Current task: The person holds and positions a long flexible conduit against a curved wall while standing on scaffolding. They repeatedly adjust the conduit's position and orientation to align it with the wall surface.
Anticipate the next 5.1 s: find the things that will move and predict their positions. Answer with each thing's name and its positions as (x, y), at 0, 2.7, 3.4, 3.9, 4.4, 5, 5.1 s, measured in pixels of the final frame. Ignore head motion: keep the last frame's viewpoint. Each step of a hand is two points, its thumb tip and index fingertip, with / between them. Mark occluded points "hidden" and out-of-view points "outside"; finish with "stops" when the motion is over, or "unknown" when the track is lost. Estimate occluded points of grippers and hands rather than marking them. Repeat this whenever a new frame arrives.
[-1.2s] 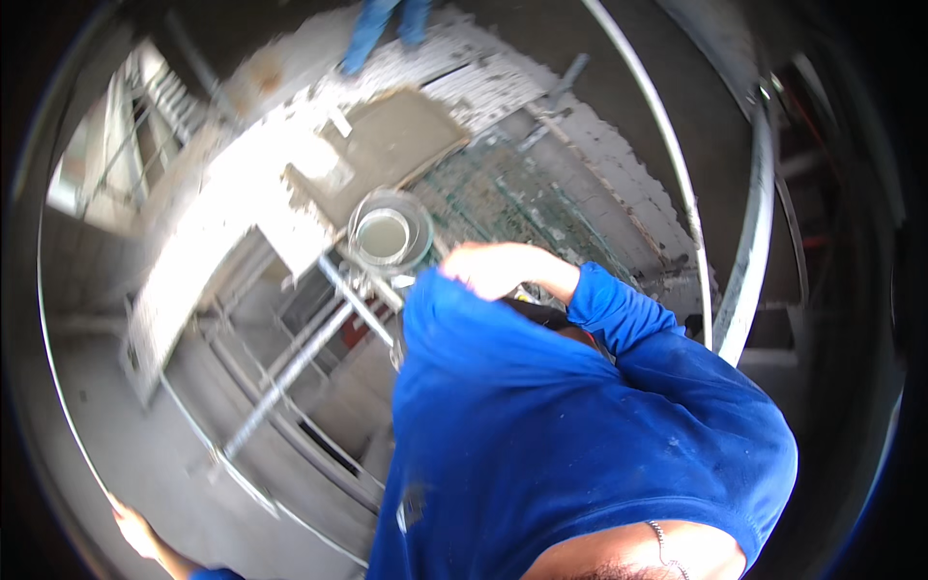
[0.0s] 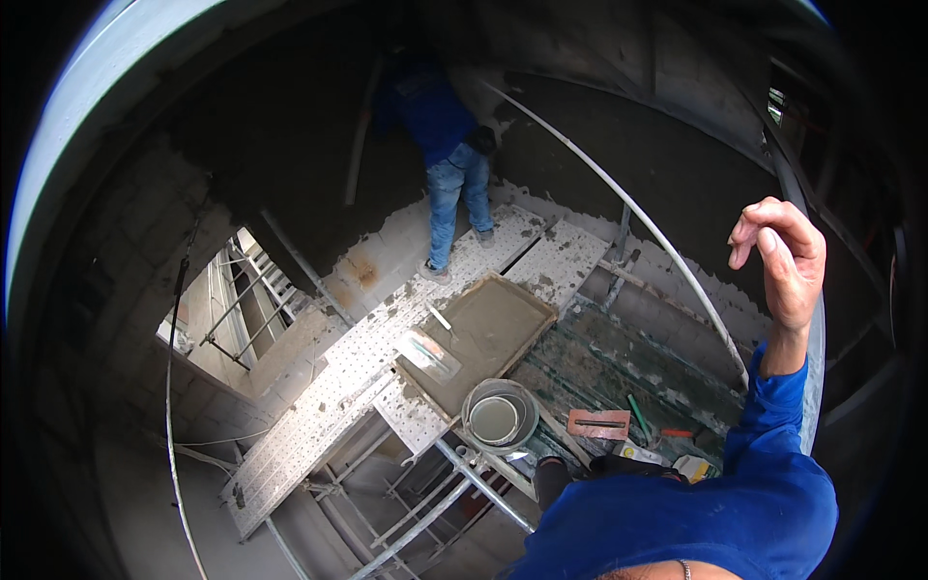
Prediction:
left hand: outside (333, 224)/(304, 170) (318, 183)/(304, 129) (302, 156)/(300, 102) unknown
right hand: (765, 234)/(745, 215) (681, 196)/(647, 179) (715, 181)/(678, 159) unknown

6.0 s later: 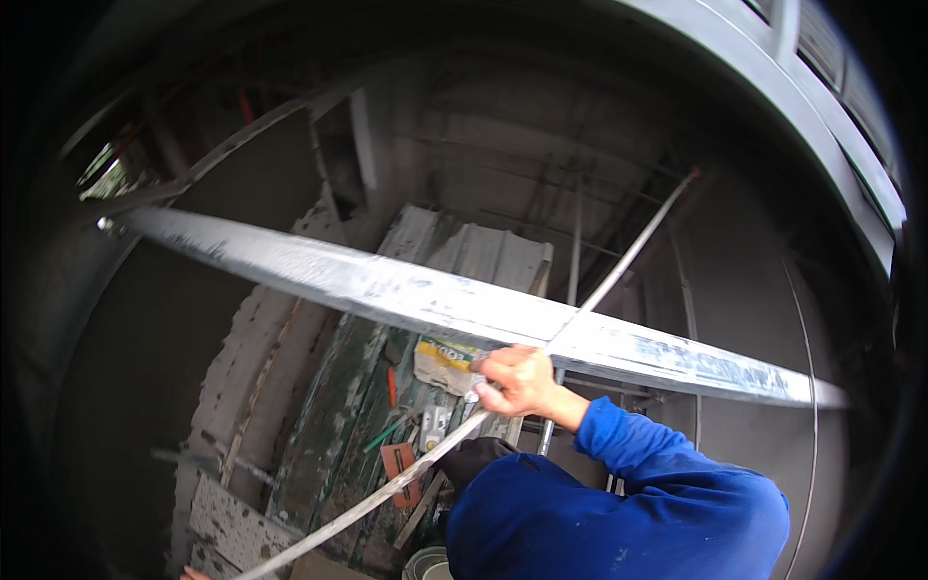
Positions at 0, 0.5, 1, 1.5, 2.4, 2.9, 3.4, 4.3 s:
long white flexible conduit: (399, 481) (398, 468) (418, 456) (398, 463) (374, 489) (368, 492) stops

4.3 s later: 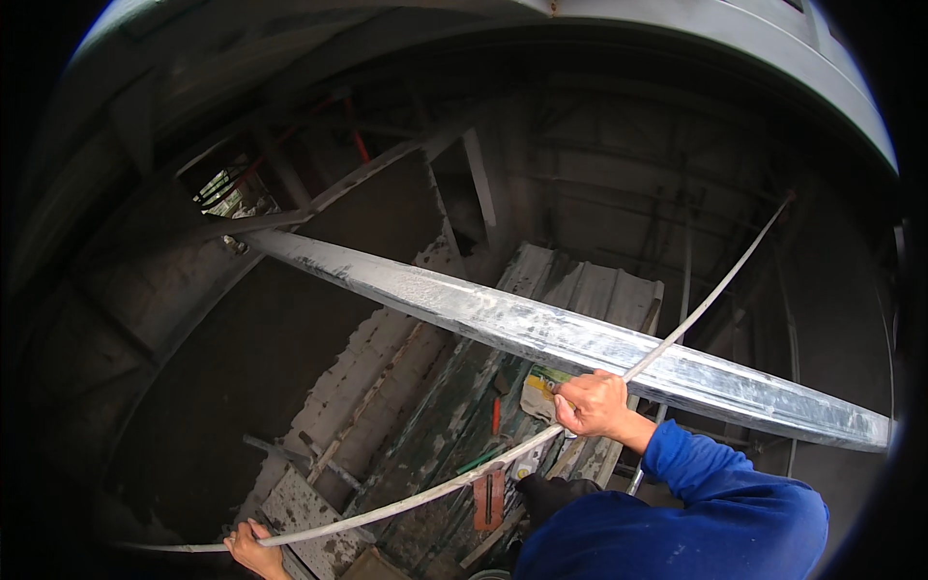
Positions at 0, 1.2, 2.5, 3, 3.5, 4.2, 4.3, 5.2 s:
long white flexible conduit: (439, 490) (424, 518) (425, 518) (424, 516) (429, 521) (420, 534) (419, 534) (419, 525)
left hand: (248, 522)/(250, 534) (257, 539)/(260, 551) (255, 538)/(257, 552) (254, 537)/(257, 552) (249, 540)/(252, 554) stops
right hand: (560, 398)/(569, 404) (564, 412)/(568, 408) (559, 412)/(559, 403) (559, 411)/(559, 403) (558, 417)/(561, 410) (553, 423)/(552, 400) (553, 422)/(553, 400) (548, 413)/(551, 395)

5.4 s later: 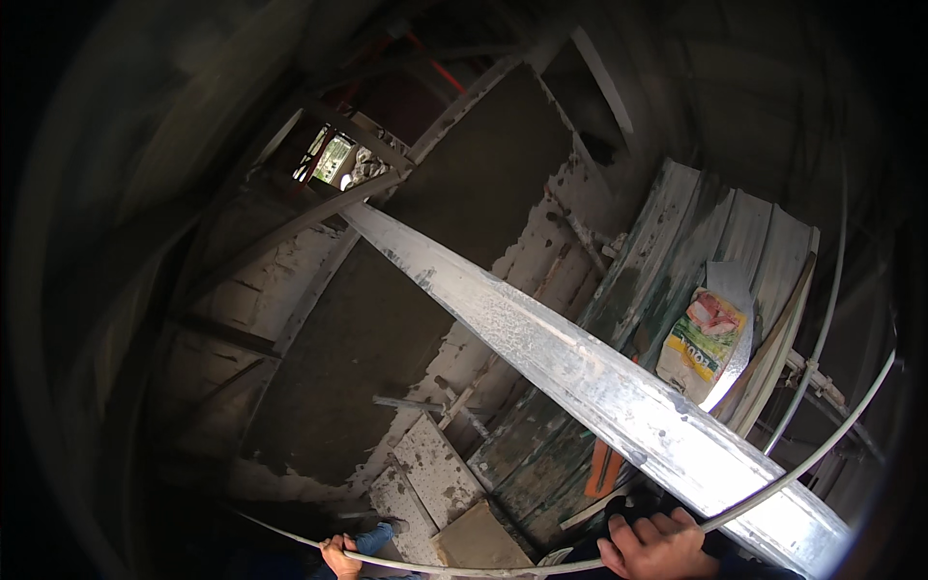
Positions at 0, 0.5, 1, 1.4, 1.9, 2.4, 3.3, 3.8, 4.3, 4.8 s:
long white flexible conduit: (471, 571) (485, 562) (496, 554) (480, 551) (468, 550) (485, 552) (502, 551) stops
left hand: (346, 537)/(345, 549) (350, 532)/(349, 542) (357, 534)/(356, 539) (361, 532)/(359, 535) (362, 531)/(360, 533) (360, 534)/(360, 537) (348, 529)/(347, 535) stops
right hand: (609, 545)/(622, 528) (609, 539)/(619, 536) (626, 526)/(630, 515) (631, 514)/(637, 506) (635, 508)/(637, 485) (627, 517)/(635, 510) (612, 528)/(630, 524) stops

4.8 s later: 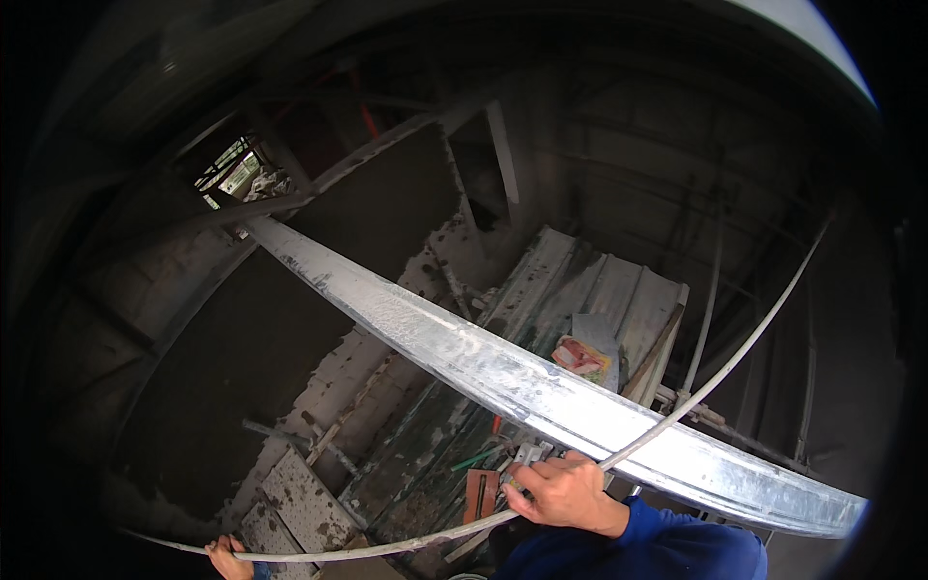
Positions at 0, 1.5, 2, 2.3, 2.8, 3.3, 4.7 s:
long white flexible conduit: (403, 545) (419, 537) (426, 533) (422, 534) (421, 536) (413, 540) (355, 539)
right hand: (510, 486)/(524, 481) (505, 487)/(525, 483) (503, 487)/(521, 482) (501, 487)/(519, 481) (503, 485)/(517, 480) (505, 486)/(525, 482) (536, 458)/(542, 451)

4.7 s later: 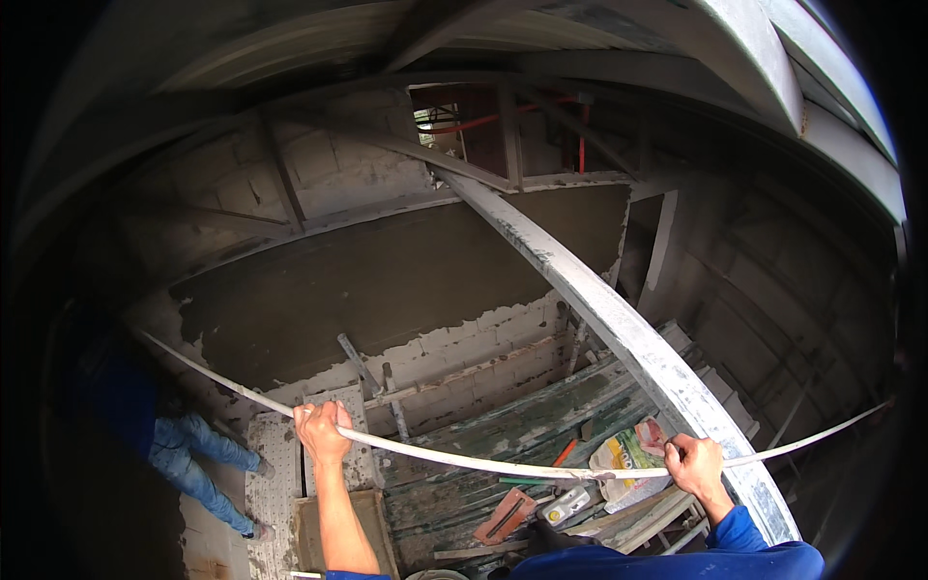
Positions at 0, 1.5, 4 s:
long white flexible conduit: (493, 465) (498, 459) (468, 440)
left hand: (338, 406)/(334, 420) (342, 399)/(335, 413) (355, 404)/(351, 408)
right hand: (670, 450)/(672, 449) (685, 435)/(683, 437) unknown

